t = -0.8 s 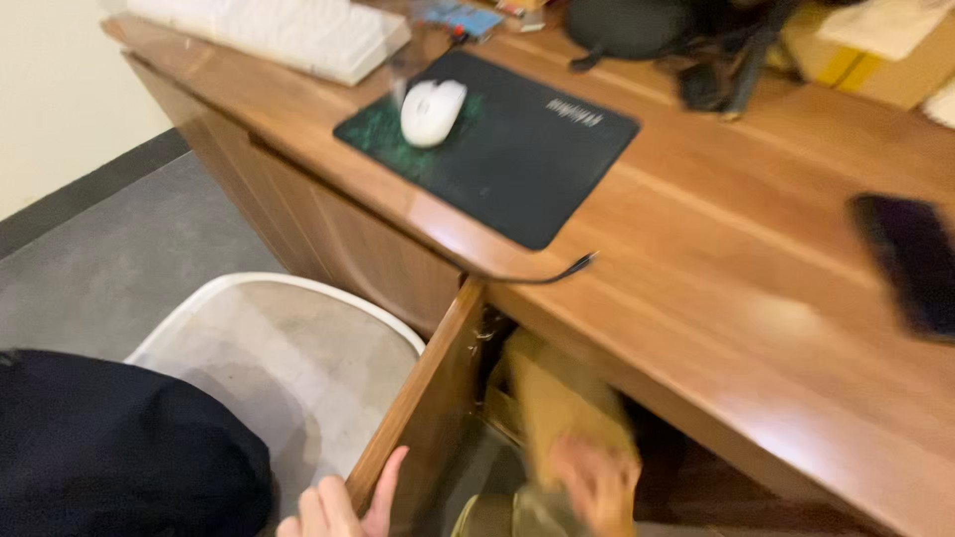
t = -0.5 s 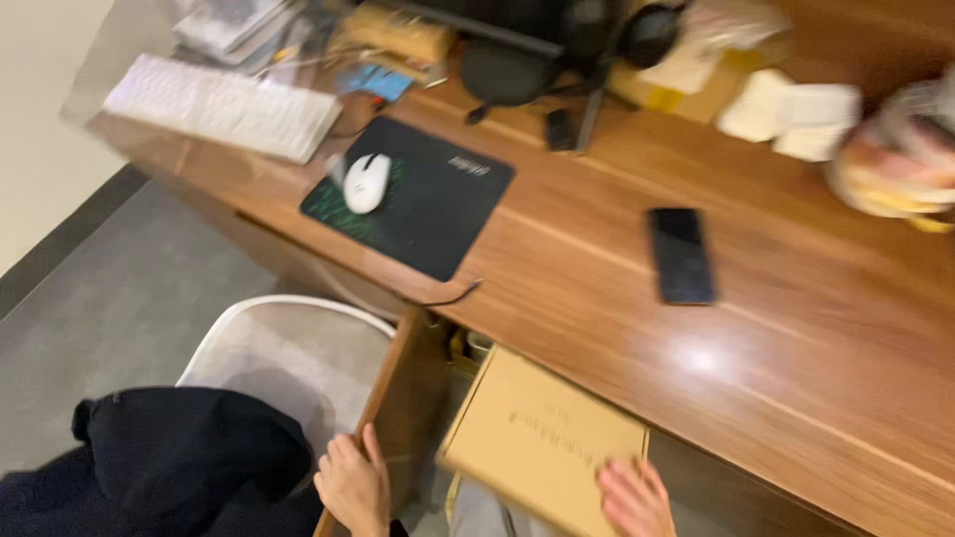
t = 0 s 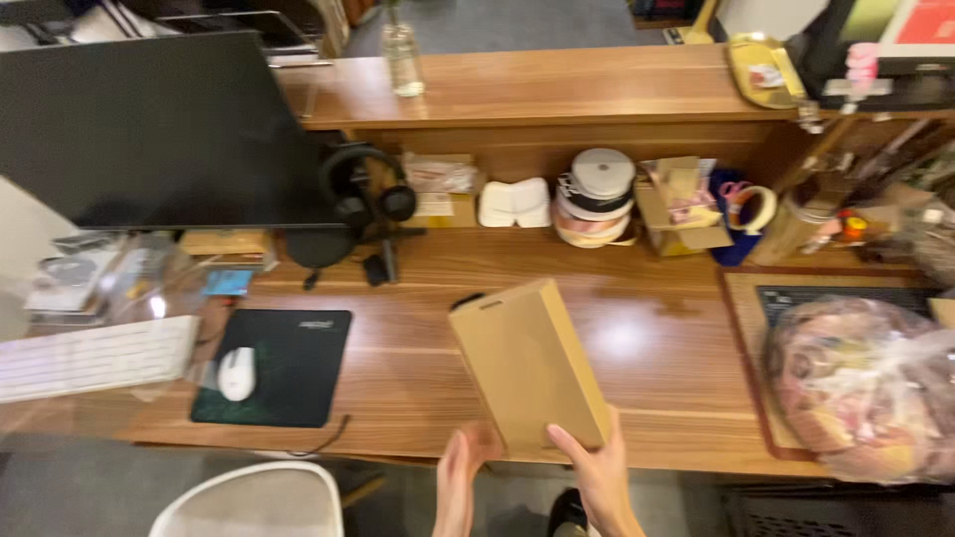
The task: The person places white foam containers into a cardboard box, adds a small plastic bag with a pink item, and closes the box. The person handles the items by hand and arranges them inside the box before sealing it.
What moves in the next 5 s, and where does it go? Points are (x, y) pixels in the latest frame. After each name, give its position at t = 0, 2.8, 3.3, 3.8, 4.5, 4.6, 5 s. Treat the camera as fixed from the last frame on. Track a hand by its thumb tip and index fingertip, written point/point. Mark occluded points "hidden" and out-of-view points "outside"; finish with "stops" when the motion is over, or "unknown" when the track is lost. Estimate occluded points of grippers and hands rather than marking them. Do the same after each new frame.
brown cardboard box with hinged lid: (528, 370) (579, 369) stops
stack of white trays: (528, 200) (522, 172) (526, 171) (550, 286) (504, 424) (503, 416) (520, 464)
right hand: (552, 430)/(581, 401) (534, 168)/(544, 162) (533, 166)/(548, 157) (571, 282)/(584, 259) (519, 459)/(521, 432) (527, 471)/(530, 431) (542, 490)/(532, 464)

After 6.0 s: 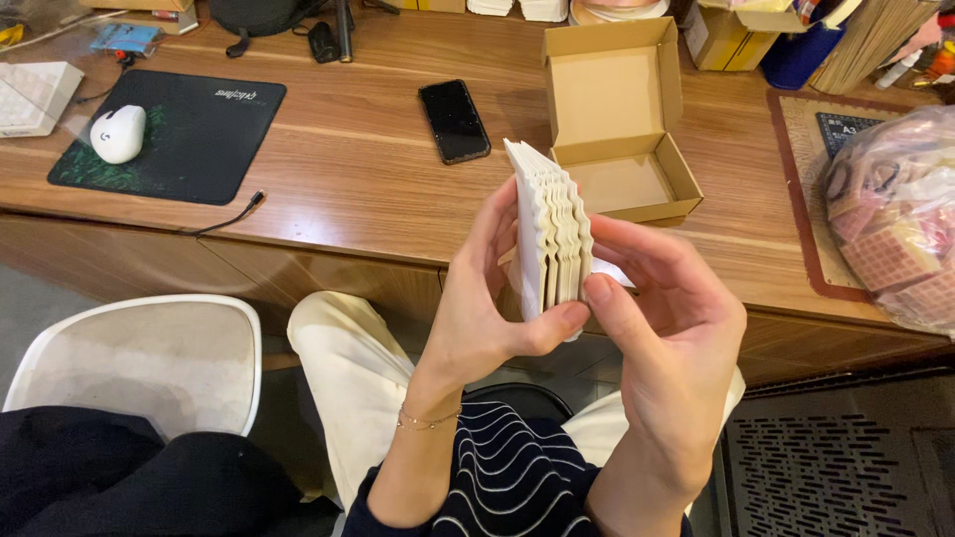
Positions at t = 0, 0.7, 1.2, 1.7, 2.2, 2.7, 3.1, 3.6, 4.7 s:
stack of white trays: (549, 239) (534, 228) (525, 218) (504, 208) (523, 228) (540, 243) (535, 244) (528, 274) (527, 278)
white tray: hidden (585, 228) (606, 182) (593, 188) stops
left hand: (587, 306)/(543, 174) (568, 269)/(534, 178) (547, 225)/(525, 209) (522, 213)/(514, 181) (566, 289)/(516, 175) (569, 317)/(530, 183) (569, 320)/(533, 181) (566, 368)/(530, 189) (575, 361)/(530, 191)
right hand: (587, 275)/(600, 224) (608, 237)/(622, 202) (600, 184)/(587, 183) (582, 199)/(579, 176) (554, 263)/(575, 205) (570, 289)/(596, 226) (560, 296)/(588, 234) (561, 357)/(595, 284) (593, 330)/(638, 265)

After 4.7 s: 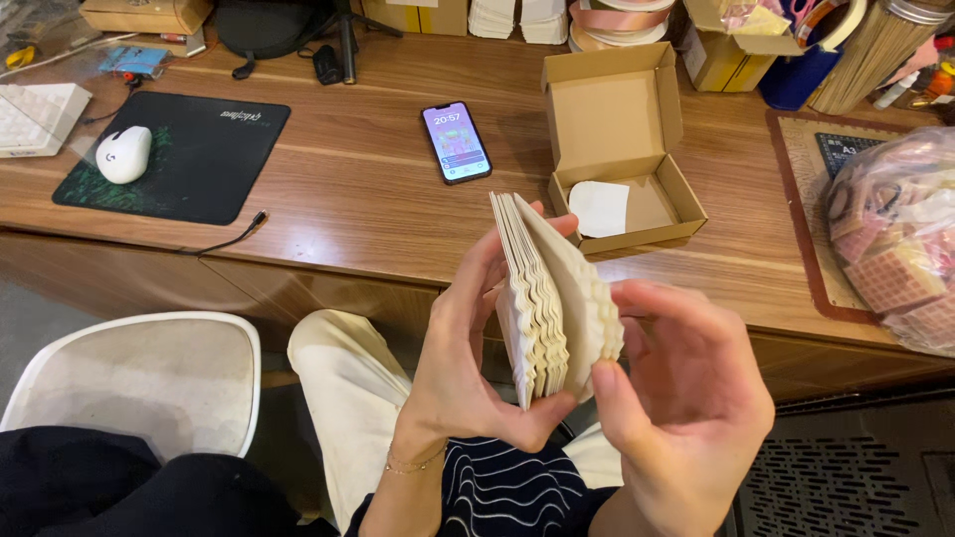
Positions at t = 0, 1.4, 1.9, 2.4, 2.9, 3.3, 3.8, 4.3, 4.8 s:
brown cardboard box with hinged lid: (621, 154) (621, 154) (621, 154) (604, 164) (606, 194) (597, 182) (616, 187) stops
smartphone: (457, 142) (457, 142) (392, 99) (367, 164) (367, 164) (367, 164) (367, 164) (340, 155) (259, 162)
black charging cable: (236, 239) (236, 239) (236, 239) (236, 239) (236, 239) (236, 239) (236, 239) (238, 213) (174, 220)
stack of white trays: (530, 306) (359, 200) (322, 240) (378, 228) (497, 187) (469, 172) (496, 195) (496, 203) (496, 203)
white tray: (582, 298) (573, 220) stops
left hand: (579, 392)/(532, 216) (370, 181)/(370, 178) (327, 222)/(307, 214) (361, 209)/(389, 194) (509, 171)/(510, 179) (500, 182)/(460, 172) (477, 237)/(450, 186) (255, 214)/(249, 216) (190, 211)/(191, 205)
right hand: (598, 359)/(644, 292) (536, 178)/(547, 146) (414, 144)/(384, 120) (575, 174)/(584, 154) (619, 225)/(627, 226) (588, 201)/(603, 185) (395, 154)/(416, 132) (324, 176)/(366, 140) (239, 140)/(281, 181)

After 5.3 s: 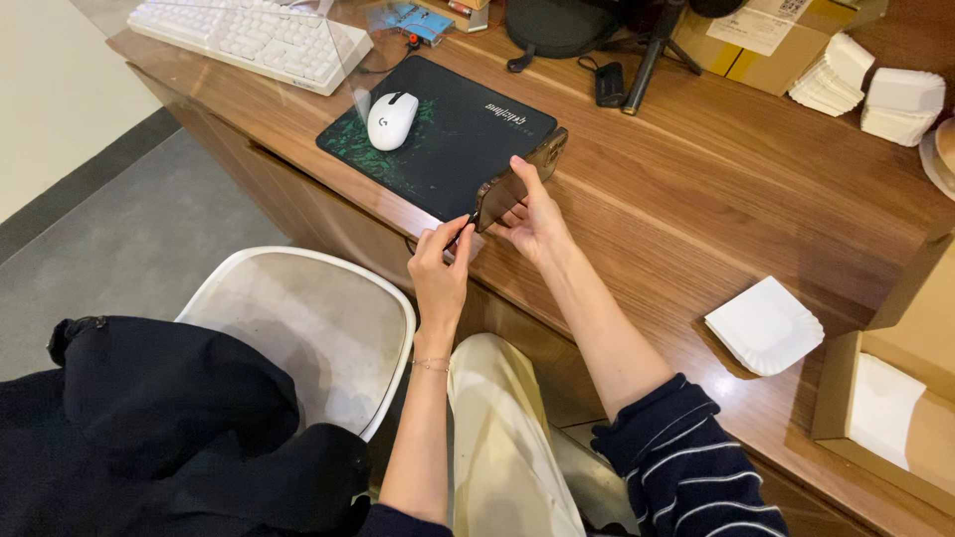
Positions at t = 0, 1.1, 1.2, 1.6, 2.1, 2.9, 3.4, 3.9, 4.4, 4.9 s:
smartphone: (519, 180) (485, 167) (511, 175) (497, 214) stops
black charging cable: (454, 239) hidden hidden (452, 297) stops
stack of white trays: (764, 325) (764, 325) (764, 325) (764, 325) (786, 344) outside outside outside outside (777, 368)
left hand: (467, 227)/(469, 219) (483, 251)/(467, 242) (471, 255)/(459, 243) (735, 321)/(700, 275) (852, 378)/(784, 336) outside outside outside outside (831, 366)/(784, 329)
right hand: (512, 159)/(518, 191) (454, 191)/(513, 140) (476, 191)/(513, 143) (886, 390)/(887, 354) outside outside outside outside outside outside

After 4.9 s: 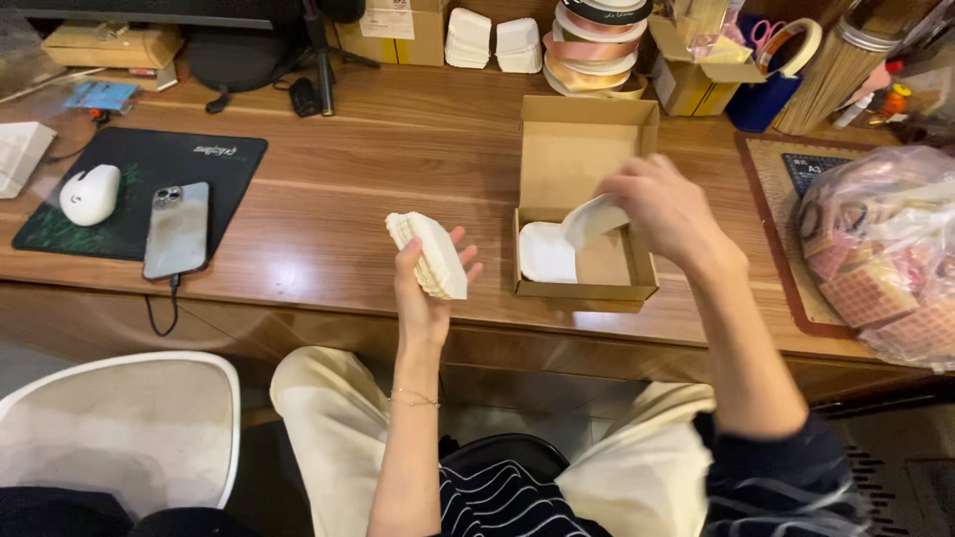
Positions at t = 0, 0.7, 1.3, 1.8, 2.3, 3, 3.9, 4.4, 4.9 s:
stack of white trays: (428, 255) (479, 257) (473, 264) (479, 285) (486, 283) (477, 270) stops
white tray: (595, 219) (547, 253) (537, 258) (537, 258) (537, 258) hidden hidden hidden hidden
white tray: hidden hidden hidden hidden (511, 280) (546, 262) (540, 253) stops
left hand: (421, 234)/(431, 227) (482, 240)/(481, 242) (494, 270)/(475, 216) (526, 333)/(457, 225) (533, 330)/(454, 225) (484, 251)/(485, 252) (499, 253)/(488, 247) stops
right hand: (612, 206)/(601, 203) (558, 258)/(578, 253) (491, 313)/(507, 267) (509, 348)/(522, 303) (542, 334)/(545, 303) (530, 245)/(524, 247) (549, 238)/(572, 223) (547, 243)/(560, 229) (547, 241)/(558, 227)

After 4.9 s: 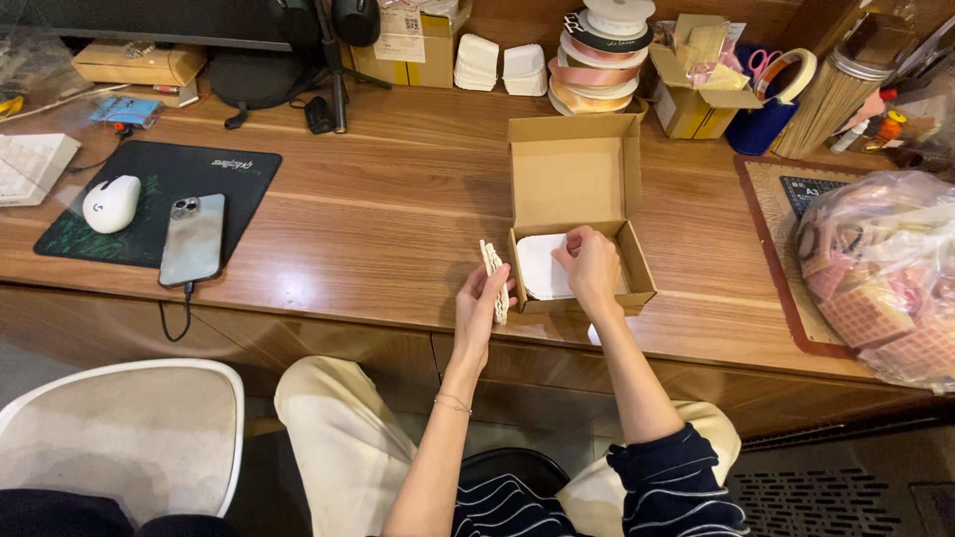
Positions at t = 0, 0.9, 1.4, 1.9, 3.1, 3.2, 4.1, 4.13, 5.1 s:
stack of white trays: (494, 280) (487, 277) (499, 302) (499, 306) (500, 310) (501, 310) (503, 311) (503, 311) (508, 286)
left hand: (509, 266)/(495, 259) (525, 291)/(482, 229) (528, 334)/(495, 238) (528, 337)/(508, 248) (528, 342)/(505, 248) (528, 343)/(505, 248) (530, 342)/(504, 247) (530, 342)/(505, 248) (526, 284)/(509, 244)
right hand: (556, 255)/(567, 242) (494, 333)/(511, 269) (527, 373)/(535, 306) (529, 383)/(540, 311) (529, 388)/(539, 315) (529, 389)/(538, 316) (531, 389)/(540, 315) (531, 389)/(540, 315) (595, 287)/(604, 253)

